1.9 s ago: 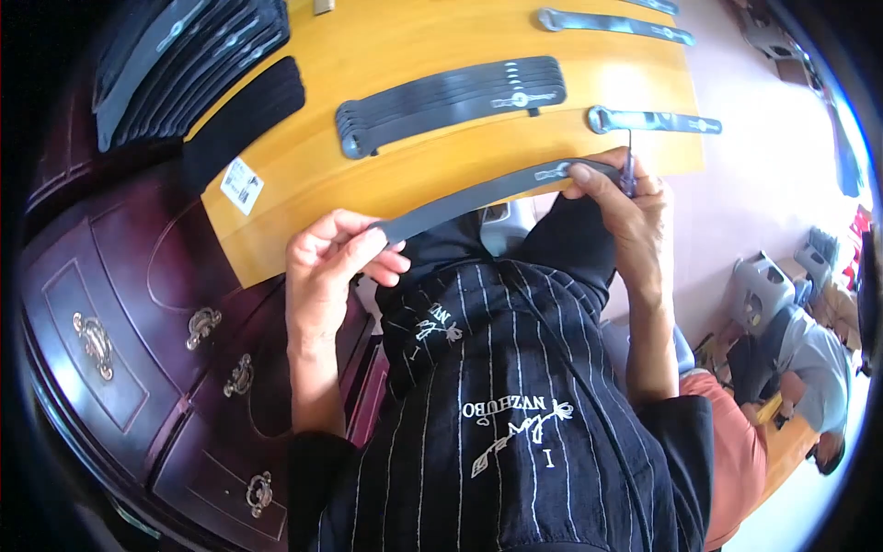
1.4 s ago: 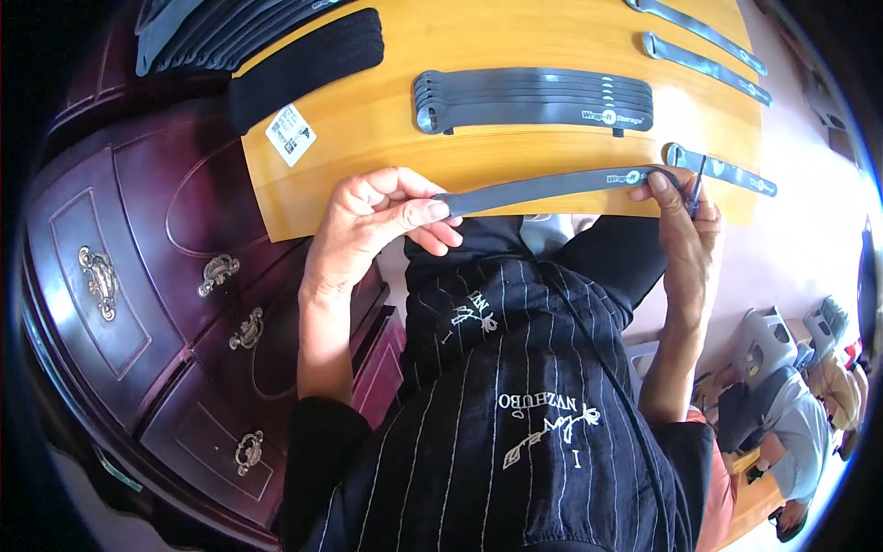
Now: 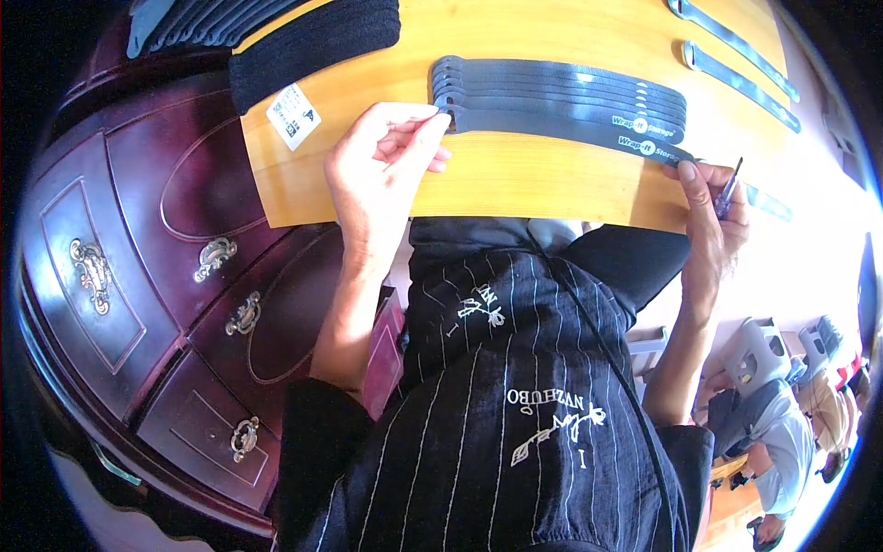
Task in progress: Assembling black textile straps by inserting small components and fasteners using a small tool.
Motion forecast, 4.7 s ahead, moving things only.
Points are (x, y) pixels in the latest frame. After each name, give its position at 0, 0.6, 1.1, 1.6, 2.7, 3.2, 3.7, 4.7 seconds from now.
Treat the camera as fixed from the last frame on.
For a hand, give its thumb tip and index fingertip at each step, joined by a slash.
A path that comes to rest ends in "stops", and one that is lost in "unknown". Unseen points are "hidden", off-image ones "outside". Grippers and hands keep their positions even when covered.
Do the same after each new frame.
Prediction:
small purple-handled screwdriver: (728, 190) (727, 185) (727, 186) (724, 184) (699, 166) (695, 156) (699, 150) (710, 176)
right hand: (688, 167)/(689, 165) (687, 164)/(686, 163) (684, 164)/(684, 166) (684, 164)/(685, 165) (669, 153)/(680, 166) (670, 152)/(683, 167) (672, 142)/(677, 147) (698, 168)/(708, 169)

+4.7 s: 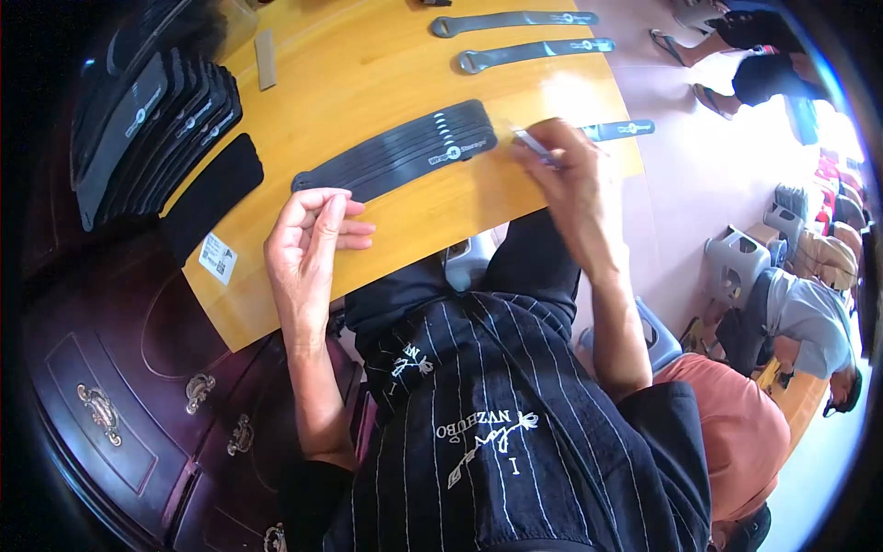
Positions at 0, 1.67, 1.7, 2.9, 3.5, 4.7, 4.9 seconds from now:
small purple-handled screwdriver: (535, 148) (552, 148) (554, 146) (550, 135) (544, 135) (521, 129) (523, 123)
black strap with white logo: (604, 132) (416, 196) (416, 195) (407, 186) (402, 189) stops
left hand: (339, 193)/(347, 194) (321, 237)/(312, 229) (321, 235)/(311, 228) (321, 225)/(310, 231) (321, 228)/(309, 232) (316, 224)/(303, 228) (316, 222)/(303, 226)
right hand: (518, 149)/(533, 143) (509, 179)/(519, 173) (512, 174)/(523, 169) (510, 152)/(520, 155) (503, 150)/(515, 153) (485, 144)/(507, 144) (490, 142)/(507, 143)

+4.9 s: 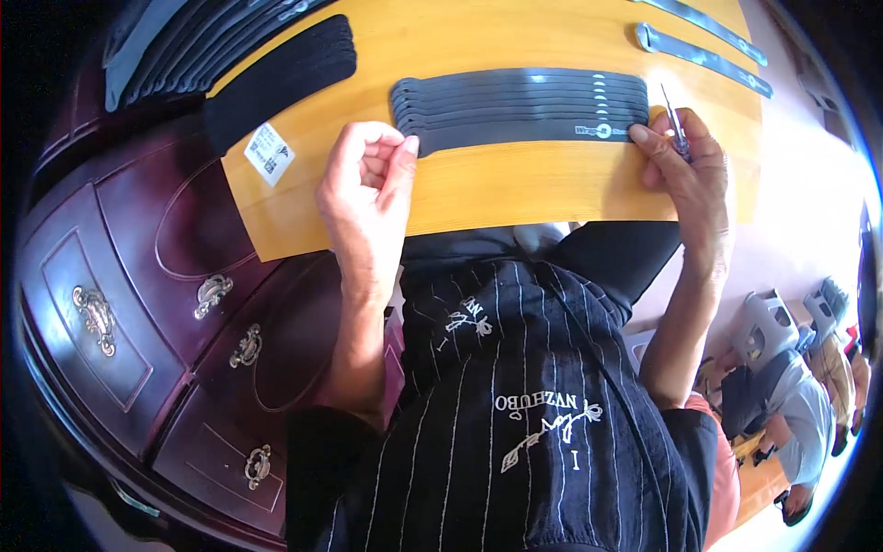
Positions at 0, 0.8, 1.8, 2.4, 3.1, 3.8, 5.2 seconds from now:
small purple-handled screwdriver: (676, 124) (600, 107) (664, 180) (659, 192) (687, 166) (695, 155) (673, 143)
black strap with white logo: (708, 59) (708, 59) (643, 172) (543, 199) (531, 152) (524, 140) (530, 139)
left hand: (409, 139)/(393, 139) (453, 118)/(454, 123) (475, 145)/(478, 127) (440, 201)/(449, 187) (413, 160)/(402, 150) (410, 151)/(393, 151) (409, 151)/(391, 156)
right hand: (637, 126)/(650, 135) (579, 109)/(596, 127) (645, 185)/(652, 176) (624, 200)/(635, 194) (648, 172)/(650, 172) (658, 153)/(661, 153) (635, 143)/(648, 154)

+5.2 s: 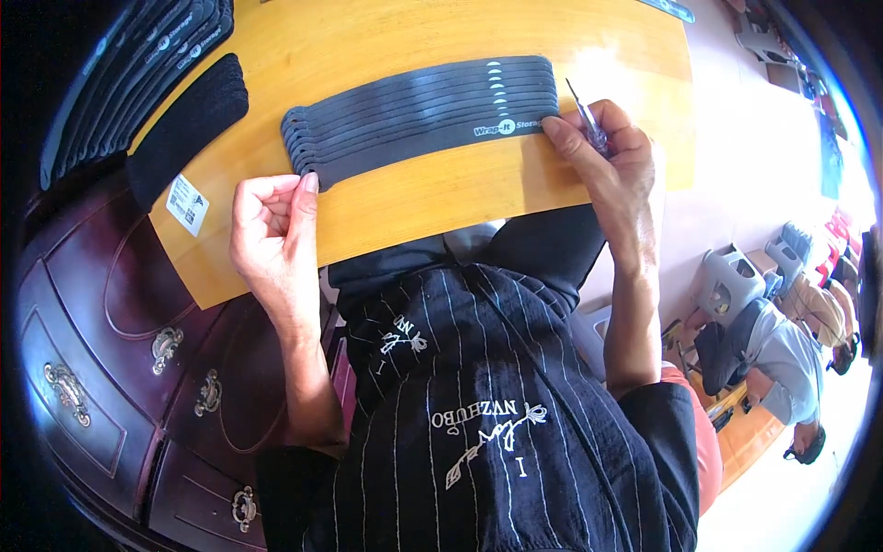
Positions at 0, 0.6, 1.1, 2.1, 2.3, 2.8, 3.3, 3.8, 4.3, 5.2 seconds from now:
small purple-handled screwdriver: (586, 117) (582, 105) (585, 95) outside (626, 14) (534, 213) (595, 168) (611, 136) (616, 127) (611, 125)
black strap with white logo: (668, 7) (668, 7) (668, 7) outside (613, 11) (453, 239) (429, 199) (418, 167) (412, 158) (415, 156)
left hand: (313, 177)/(298, 185) (313, 174)/(296, 178) (305, 170)/(298, 175) (331, 157)/(345, 163) (350, 173)/(356, 164) (400, 238)/(400, 218) (332, 220)/(328, 204) (321, 192)/(310, 186) (318, 184)/(305, 182) (319, 184)/(302, 181)
right hand: (543, 124)/(561, 133) (543, 114)/(559, 114) (544, 110)/(557, 107) outside (612, 23)/(621, 17) (517, 229)/(531, 205) (557, 182)/(559, 173) (571, 147)/(577, 145) (571, 141)/(579, 142) (571, 131)/(570, 127)

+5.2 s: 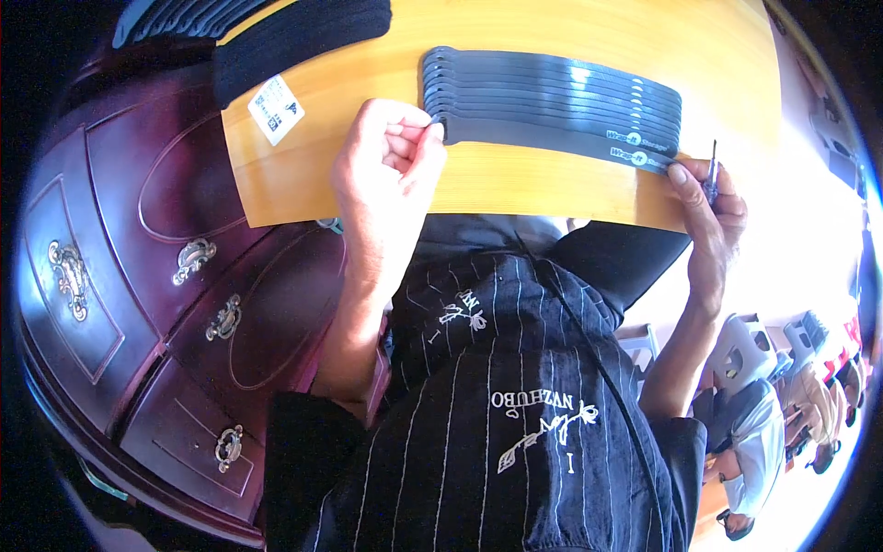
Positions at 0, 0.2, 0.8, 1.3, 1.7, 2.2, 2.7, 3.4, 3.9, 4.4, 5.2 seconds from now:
small purple-handled screwdriver: (712, 174) (717, 176) (695, 163) (689, 158) (697, 143) (685, 148) (669, 109) (750, 162) (709, 145) (674, 104) (699, 374)
overlapping set of black straps: (555, 99) (555, 99) (555, 99) (555, 99) (555, 99) (555, 99) (555, 99) (555, 99) (555, 99) (555, 99) (522, 223)
black strap with white logo: (555, 139) (556, 137) (561, 133) (558, 134) (557, 132) (565, 130) (565, 130) (565, 130) (565, 130) (565, 130) (511, 277)
left hand: (438, 133)/(424, 123) (437, 131)/(422, 124) (431, 132)/(414, 127) (426, 128)/(411, 126) (439, 125)/(423, 121) (472, 140)/(462, 93) (540, 116)/(538, 41) (689, 157)/(700, 92) (552, 118)/(545, 33) (516, 122)/(499, 26) (323, 122)/(377, 113)
right hand: (679, 167)/(676, 162) (673, 166)/(677, 170) (658, 156)/(667, 165) (655, 151)/(663, 160) (659, 145)/(675, 152) (665, 133)/(660, 159) (652, 102)/(645, 149) (735, 138)/(720, 146) (695, 127)/(687, 129) (647, 101)/(654, 115) (647, 327)/(671, 337)

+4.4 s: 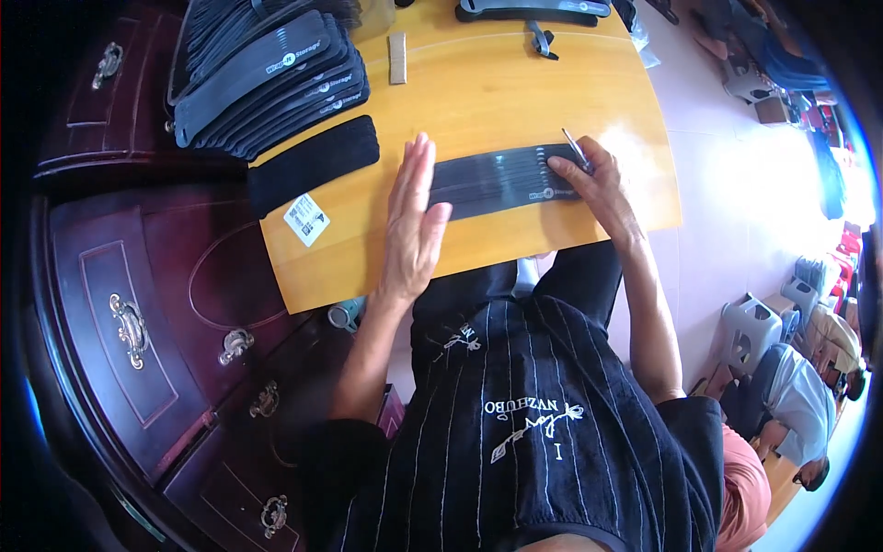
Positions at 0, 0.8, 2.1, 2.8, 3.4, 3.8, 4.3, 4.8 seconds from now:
small purple-handled screwdriver: (577, 150) (629, 314) (601, 232) hidden hidden hidden (474, 217) (425, 141)
overlapping set of black straps: (497, 181) (482, 274) (474, 245) (478, 256) (454, 262) (419, 255) (367, 238) (330, 188)
black strap with white logo: (501, 201) (480, 301) (471, 275) (470, 287) (449, 293) (418, 285) (374, 262) (338, 210)
left hand: (461, 205)/(439, 146) (345, 226)/(377, 218) (379, 228)/(377, 199) (408, 224)/(384, 190) (373, 244)/(372, 232) (313, 249)/(318, 234) (276, 252)/(292, 241) (255, 215)/(270, 204)
right hand: (555, 158)/(567, 165) (571, 296)/(594, 298) (564, 240)/(578, 246) (740, 551)/outside (764, 381)/(751, 364) (683, 245)/(664, 235) (438, 238)/(439, 223) (393, 164)/(412, 159)

